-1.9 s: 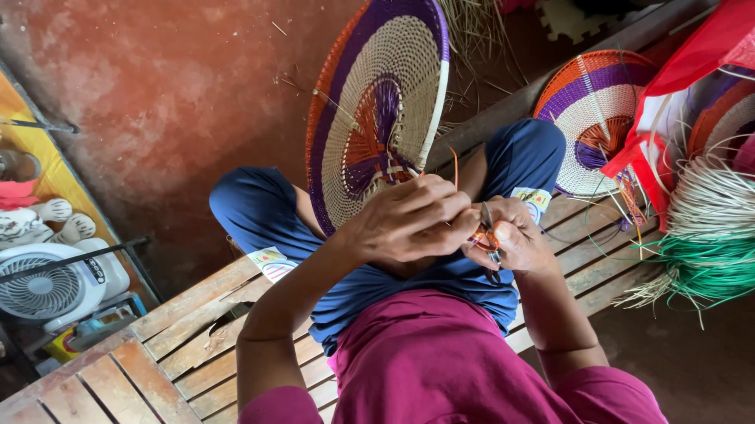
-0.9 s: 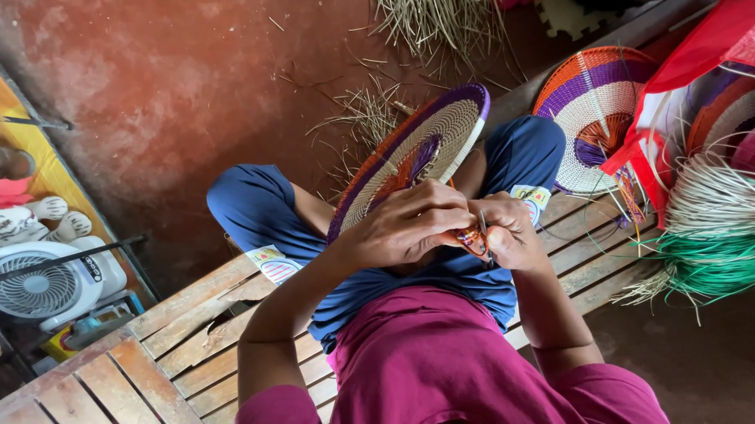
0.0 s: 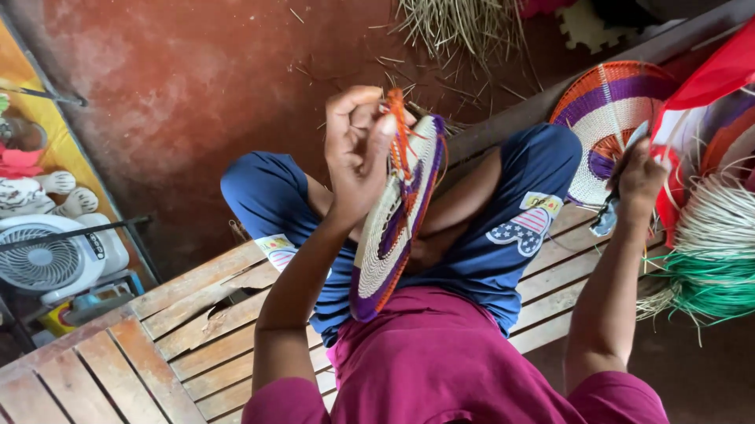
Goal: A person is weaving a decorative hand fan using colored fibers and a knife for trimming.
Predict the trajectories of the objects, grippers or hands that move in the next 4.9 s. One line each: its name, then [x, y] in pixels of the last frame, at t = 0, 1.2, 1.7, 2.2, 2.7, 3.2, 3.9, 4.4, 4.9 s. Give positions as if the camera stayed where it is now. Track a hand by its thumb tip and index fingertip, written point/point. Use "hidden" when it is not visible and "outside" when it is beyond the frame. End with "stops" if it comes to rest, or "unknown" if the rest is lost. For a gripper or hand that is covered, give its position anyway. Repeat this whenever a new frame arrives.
purple, orange and cream woven hand fan: [398, 218] [334, 220] [325, 224] [325, 232] [336, 218] [333, 224] [329, 243] [325, 245] [340, 240]
small knife with black handle: [625, 159] [408, 194] [376, 177] [370, 197] [413, 146] [457, 96] [344, 174] [346, 175] [357, 206]
left hand: [388, 120]/[375, 96] [254, 133]/[273, 131] [274, 139]/[287, 133] [283, 140]/[292, 134] [304, 134]/[316, 131] [301, 132]/[315, 133] [310, 149]/[334, 132] [306, 147]/[328, 132] [312, 130]/[333, 115]
right hand: [646, 141]/[623, 169] [400, 202]/[405, 212] [390, 145]/[374, 175] [362, 176]/[373, 212] [319, 299]/[347, 292] [458, 105]/[477, 106] [337, 166]/[347, 174] [340, 163]/[351, 185] [323, 220]/[348, 203]

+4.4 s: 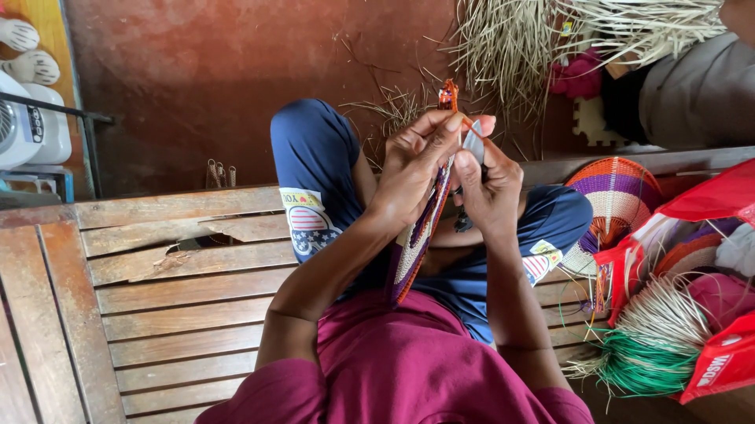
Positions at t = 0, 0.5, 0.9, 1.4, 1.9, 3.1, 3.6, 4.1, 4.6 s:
purple, orange and cream woven hand fan: [425, 221] [427, 222] [438, 208] [503, 198] [522, 196] [471, 196] [462, 215] [503, 239] [448, 229]
small knife with black handle: [468, 163] [485, 193] outside [713, 217] [641, 246] [600, 237] [589, 245] stops
thin wooden pick: hidden hidden hidden hidden hidden hidden hidden [630, 106] [516, 77]
left hand: [464, 121]/[478, 116] [458, 108]/[471, 102] [445, 121]/[459, 123] [478, 120]/[479, 131] [497, 108]/[483, 121] [429, 119]/[434, 126] [444, 135]/[453, 134] [489, 119]/[498, 112] [409, 120]/[413, 121]
right hand: [463, 150]/[453, 174] [422, 197]/[442, 189] [592, 107]/[605, 125] [673, 219]/[644, 230] [607, 227]/[603, 236] [568, 199]/[581, 198] [569, 195]/[577, 195] [625, 114]/[628, 110] [512, 88]/[514, 76]

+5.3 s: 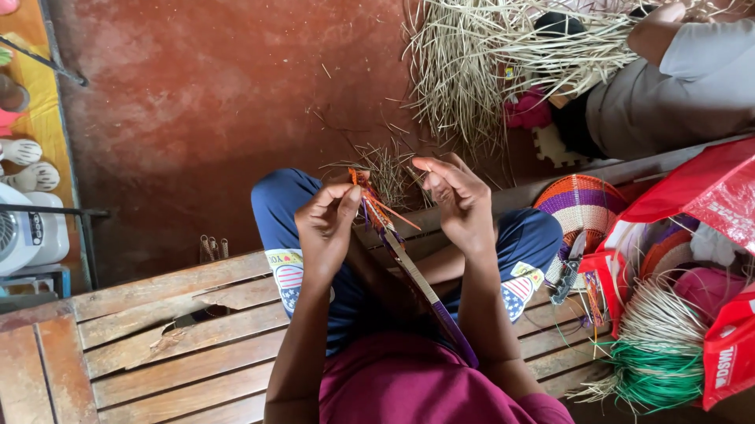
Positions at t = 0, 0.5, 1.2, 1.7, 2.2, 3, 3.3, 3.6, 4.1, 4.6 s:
thin wooden pick: [419, 174] [374, 185] [384, 186] [383, 187] [374, 190] [351, 195] stops
left hand: [358, 189]/[364, 196] [352, 186]/[359, 192] [372, 186]/[376, 185] [368, 192]/[373, 191] [362, 194]/[365, 197] [339, 199]/[340, 206] stops
right hand: [430, 173]/[412, 162] [390, 191]/[377, 182] [397, 195]/[386, 187] [401, 197]/[390, 186] [387, 196]/[376, 185] [358, 203]/[354, 198] [360, 201]/[357, 197] [357, 204]/[353, 198] [368, 202]/[360, 197] [367, 200]/[358, 196]

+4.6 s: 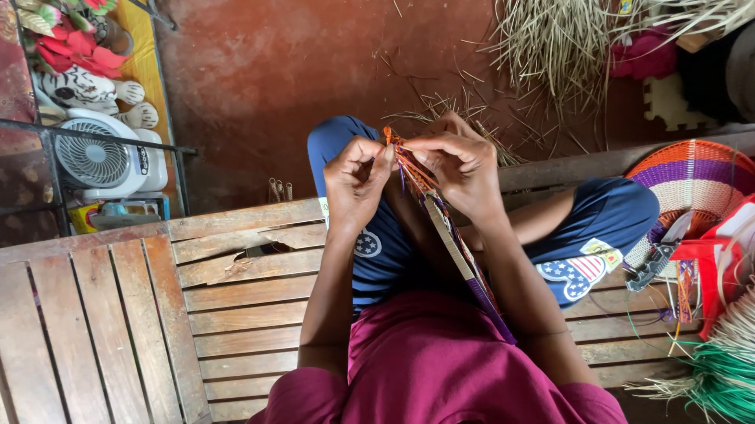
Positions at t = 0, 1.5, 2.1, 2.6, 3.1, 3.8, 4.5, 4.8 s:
left hand: [392, 149]/[393, 156] [371, 149]/[372, 162] [385, 159]/[380, 148] [381, 155]/[377, 153] [372, 148]/[367, 148] [380, 150]/[376, 150] [376, 143]/[373, 147] [382, 150]/[378, 153]
right hand: [417, 152]/[407, 147] [389, 170]/[393, 178] [393, 164]/[399, 172] [384, 167]/[390, 173] [384, 166]/[387, 170] [386, 163]/[390, 170] [397, 156]/[394, 143] [389, 169]/[390, 157]

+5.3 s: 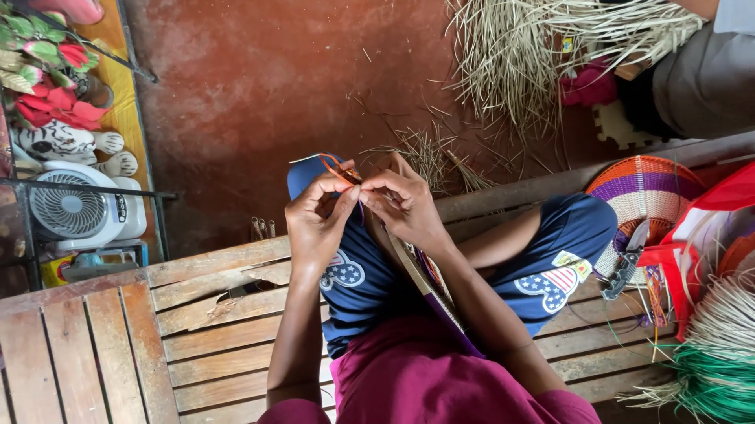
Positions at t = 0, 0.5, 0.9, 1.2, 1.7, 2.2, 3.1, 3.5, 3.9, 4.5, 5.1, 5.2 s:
purple, orange and cream woven hand fan: [425, 273] [425, 274] [418, 270] [415, 269] [419, 267] [421, 263] [424, 262] [424, 263] [431, 263] [424, 262] [431, 248] [434, 248]
thin wooden pick: hidden [360, 179] [359, 177] [362, 176] [371, 183] [394, 163] [394, 160] [402, 169] [410, 178] [427, 196] [443, 184] [462, 161]
left hand: [357, 188]/[353, 190] [346, 179]/[341, 181] [341, 171]/[339, 168] [339, 164]/[338, 164] [345, 162]/[342, 164] [353, 159]/[349, 162] [363, 151]/[362, 150] [371, 158]/[366, 156] [375, 165]/[364, 152] [385, 138]/[385, 122] [414, 131]/[416, 122] [422, 139]/[425, 124]
right hand: [361, 196]/[360, 193] [368, 187]/[362, 175] [368, 185]/[364, 178] [373, 181]/[369, 180] [380, 190]/[370, 181] [396, 180]/[391, 166] [393, 178]/[394, 144] [387, 169]/[378, 156] [384, 172]/[389, 177] [410, 195]/[410, 200] [451, 202]/[453, 206] [455, 197]/[459, 201]

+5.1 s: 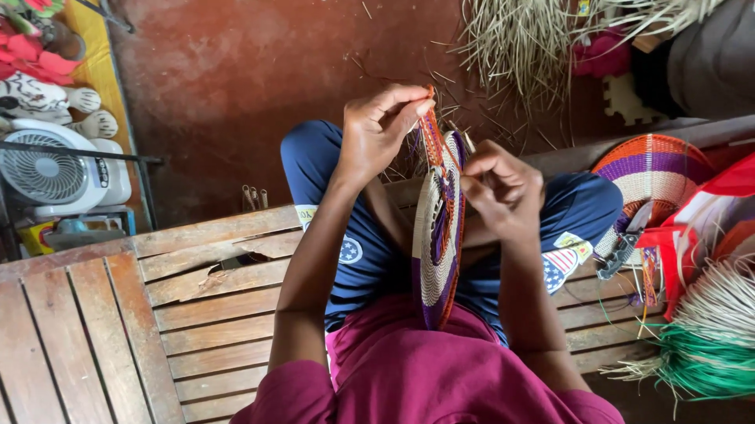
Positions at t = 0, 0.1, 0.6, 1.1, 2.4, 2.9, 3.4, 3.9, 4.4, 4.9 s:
purple, orange and cream woven hand fan: [439, 230] [442, 229] [441, 228] [453, 227] [446, 228] [440, 223] [434, 219] stops
thin wooden pick: [454, 160] [479, 135] [466, 133] [470, 127] [452, 127] [440, 112] [431, 108] [422, 103] stops
left hand: [426, 99]/[429, 88] [436, 109]/[440, 91] [437, 110]/[440, 98] [458, 108]/[465, 94] [435, 110]/[442, 97] [424, 99]/[430, 82] [451, 104]/[434, 130] [413, 106]/[406, 105] [402, 83]/[398, 80] [411, 91]/[405, 89]
right hand: [462, 180]/[464, 185] [468, 175]/[472, 180] [465, 145]/[483, 99] [474, 141]/[467, 122] [452, 129]/[452, 129] [440, 112]/[441, 115] [441, 105]/[443, 115] [424, 102]/[426, 106] [423, 96]/[422, 108] [427, 97]/[425, 110]

